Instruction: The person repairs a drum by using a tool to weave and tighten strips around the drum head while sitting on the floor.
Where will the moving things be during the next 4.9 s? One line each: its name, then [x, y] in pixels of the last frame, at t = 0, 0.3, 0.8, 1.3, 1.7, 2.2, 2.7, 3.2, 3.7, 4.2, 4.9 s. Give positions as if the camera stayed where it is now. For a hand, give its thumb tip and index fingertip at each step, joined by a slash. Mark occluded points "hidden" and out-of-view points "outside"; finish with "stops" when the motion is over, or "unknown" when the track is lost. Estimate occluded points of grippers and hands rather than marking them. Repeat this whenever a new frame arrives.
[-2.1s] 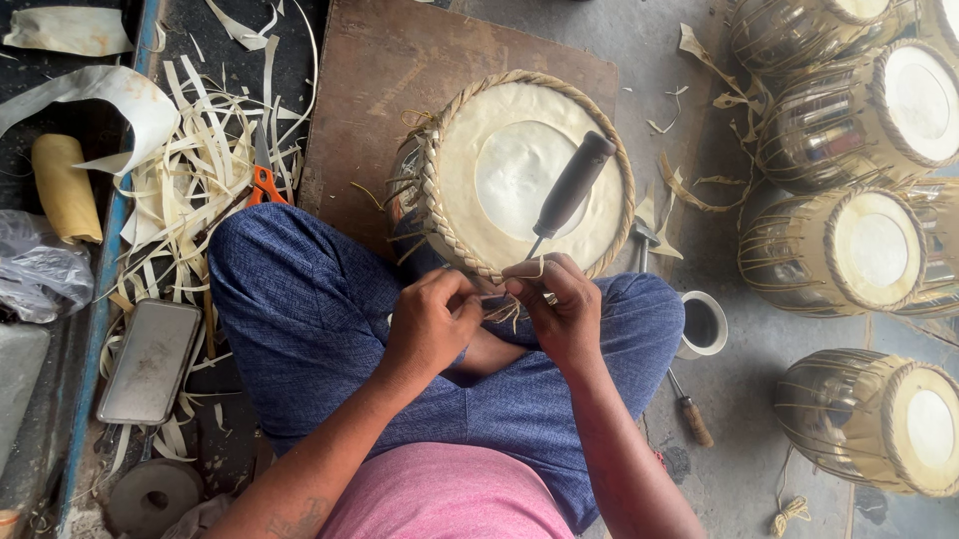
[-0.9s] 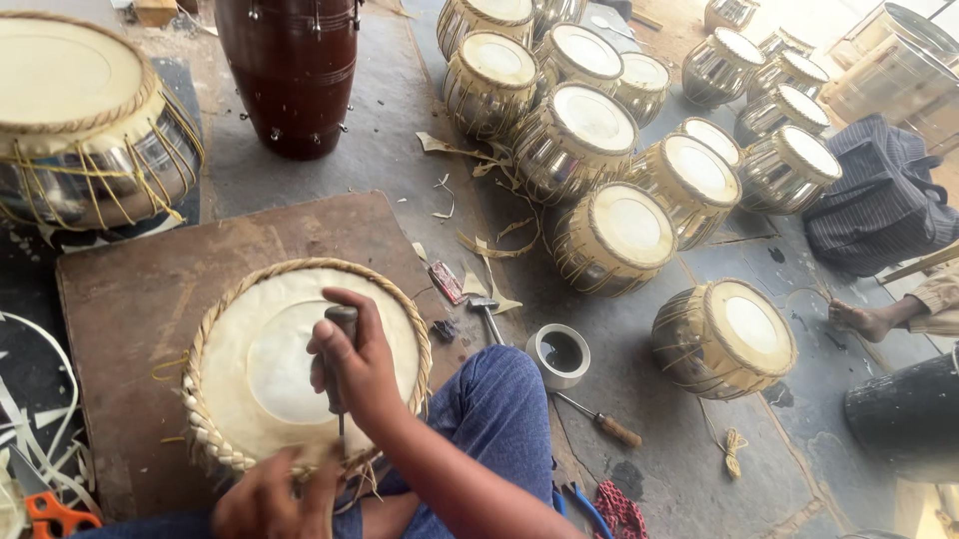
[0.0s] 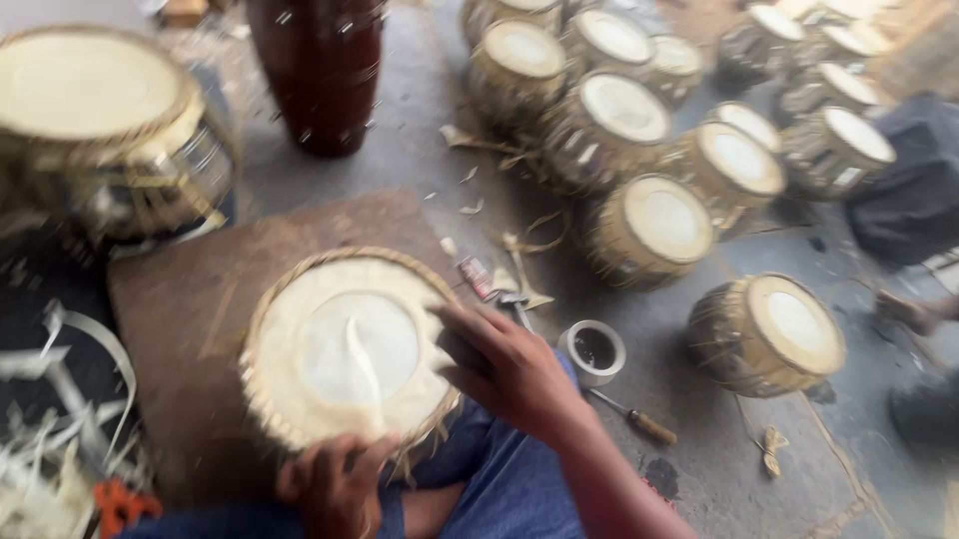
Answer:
awl with dark wooden handle: [465, 352] outside [428, 519] [397, 473] [397, 473] [397, 473] [397, 473] [495, 447] [612, 331] [618, 320] [338, 305]
drum with partly braided rim: [357, 359] [298, 375] [298, 375] [298, 375] [298, 375] [298, 375] [298, 375] [298, 375] [298, 375] [298, 375] [268, 297]
thin rawhide strip: [364, 374] [383, 347] [394, 404] [404, 383] [392, 379] [390, 386] [349, 477] [359, 371] [325, 350] [345, 356] [338, 350]
left hand: [374, 459]/[392, 434] [371, 452]/[358, 424] [394, 473]/[378, 470] [392, 473]/[394, 473] [368, 468]/[375, 474] [365, 452]/[379, 460] [330, 474]/[329, 467] [371, 444]/[353, 426] [372, 445]/[356, 427] [386, 428]/[366, 411] [370, 398]/[358, 390]
right hand: [440, 380]/[434, 314] outside/[440, 533] [389, 425]/[402, 402] [397, 412]/[400, 405] [380, 429]/[378, 407] [377, 415]/[375, 412] [438, 420]/[450, 415] [505, 476]/[503, 429] [603, 340]/[614, 322] [628, 285]/[625, 280] [405, 282]/[404, 279]

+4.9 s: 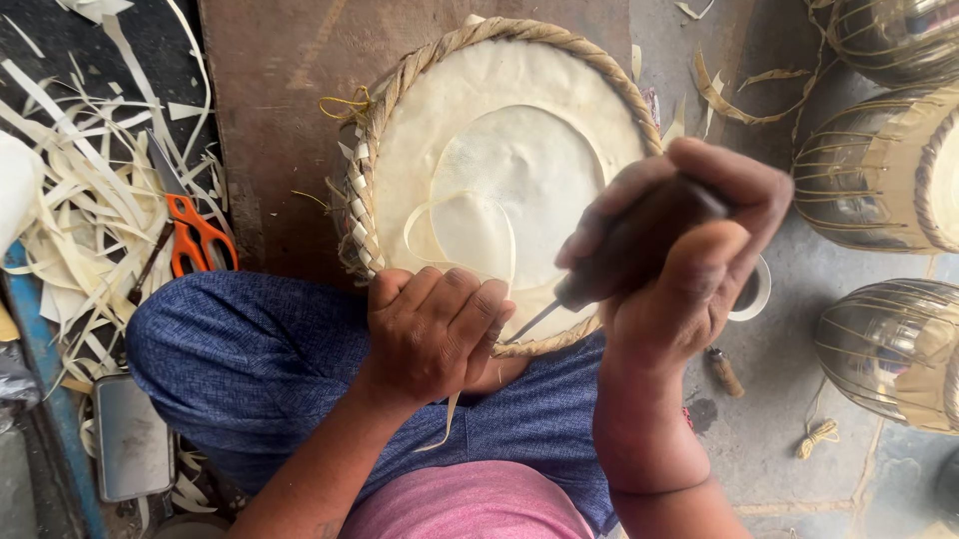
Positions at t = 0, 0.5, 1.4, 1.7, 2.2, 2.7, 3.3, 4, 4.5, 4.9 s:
awl with dark wooden handle: [626, 252] [528, 219] [528, 367] [550, 338] [589, 302] [599, 286] [579, 334] stops
drum with partly braided rim: [502, 187] [504, 176] [492, 215] [508, 217] [545, 221] [547, 210] [536, 205] stops
long white rawhide strip: hidden hidden hidden hidden hidden [109, 160] outside outside [350, 478] [177, 487]
left hand: [517, 309]/[500, 288] [497, 298]/[494, 278] [486, 327]/[482, 311] [493, 339]/[490, 330] [339, 280]/[330, 267] [166, 182]/[151, 185] outside outside [148, 477]/[117, 488] [519, 463]/[517, 449]
right hand: [725, 218]/[692, 190] [553, 165]/[535, 201] [609, 235]/[572, 270] [628, 210]/[591, 257] [645, 184]/[622, 218] [650, 183]/[626, 209] [580, 313]/[596, 277] [555, 394]/[548, 385] [571, 495]/[569, 483] [543, 467]/[545, 455]

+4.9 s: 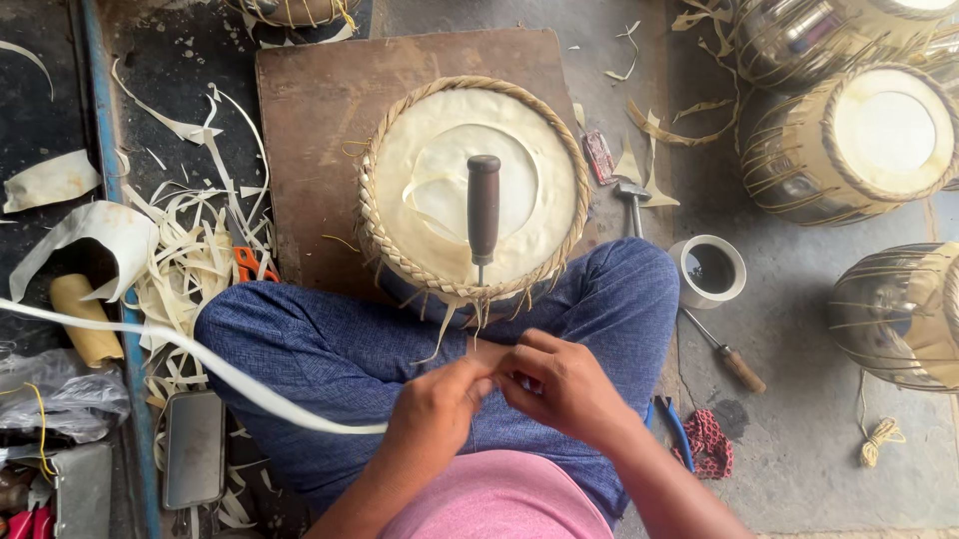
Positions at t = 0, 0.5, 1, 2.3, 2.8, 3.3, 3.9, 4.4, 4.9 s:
awl with dark wooden handle: [482, 214] [482, 214] [482, 214] [563, 141] [563, 377] [515, 384] stops
long white rawhide strip: [225, 370] [328, 459] [357, 425] hidden [455, 373] [461, 377] [469, 342] [604, 247] [679, 290]
left hand: [488, 382]/[485, 371] [454, 335]/[455, 323] [474, 323]/[468, 314] unknown
right hand: [505, 380]/[505, 367] [484, 302]/[489, 295] [473, 296]/[482, 288] [542, 81]/[554, 88] [507, 407]/[494, 366] [494, 299]/[507, 281] [500, 298]/[506, 289] [541, 272]/[530, 281] [531, 272]/[523, 282]

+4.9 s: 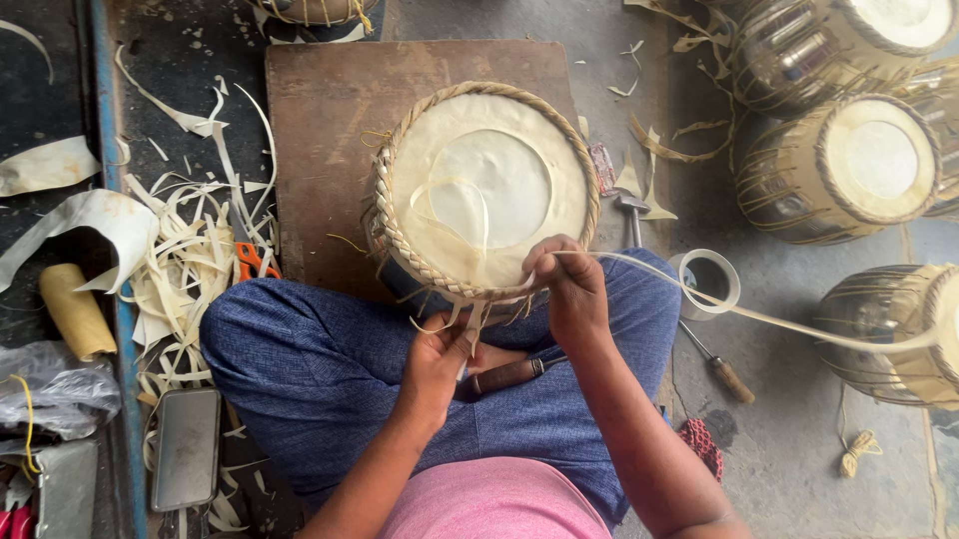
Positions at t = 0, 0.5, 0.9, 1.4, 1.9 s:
long white rawhide strip: [674, 281] [651, 307] [577, 316] [566, 318] [559, 263]
left hand: [475, 333]/[477, 328] [479, 322]/[484, 325] [475, 322]/[482, 330] [477, 304]/[485, 302] [467, 310]/[474, 315]
right hand: [533, 261]/[524, 271] [518, 268]/[511, 278] [493, 273]/[499, 275] [496, 271]/[494, 277] [559, 195]/[574, 205]

